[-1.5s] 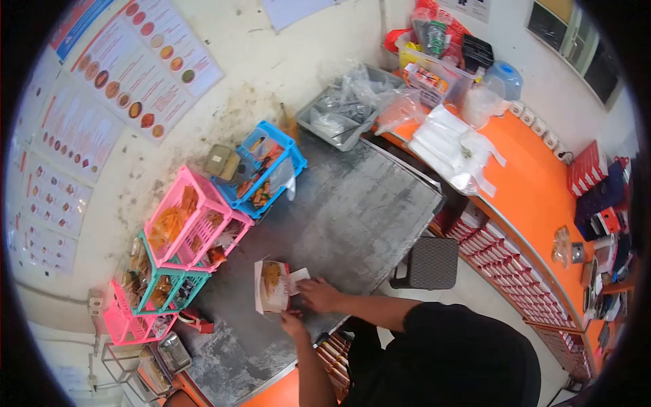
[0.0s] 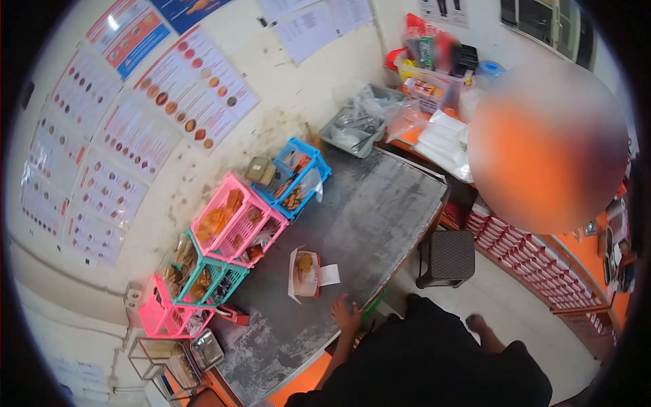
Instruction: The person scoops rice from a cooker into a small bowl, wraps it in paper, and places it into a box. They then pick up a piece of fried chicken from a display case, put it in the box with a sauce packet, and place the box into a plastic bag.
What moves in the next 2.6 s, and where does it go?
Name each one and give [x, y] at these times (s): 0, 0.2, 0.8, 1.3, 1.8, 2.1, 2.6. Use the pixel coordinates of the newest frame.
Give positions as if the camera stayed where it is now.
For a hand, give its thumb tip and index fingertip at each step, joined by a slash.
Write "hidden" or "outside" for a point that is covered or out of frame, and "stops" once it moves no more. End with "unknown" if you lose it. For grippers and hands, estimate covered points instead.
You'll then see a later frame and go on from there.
pink plastic container lid: hidden hidden hidden [294, 155] [301, 132] [287, 146] [282, 149]
left hand: [353, 303]/[346, 295] [349, 299]/[347, 294] [289, 156]/[286, 153] [279, 143]/[277, 142] [286, 152]/[284, 152] [287, 153]/[283, 150] [325, 240]/[320, 238]
right hand: [465, 320]/[467, 321] [444, 244]/[447, 246] [305, 152]/[304, 149] [300, 159]/[301, 160] [309, 131]/[308, 129] [295, 138]/[295, 137] [285, 150]/[281, 139]

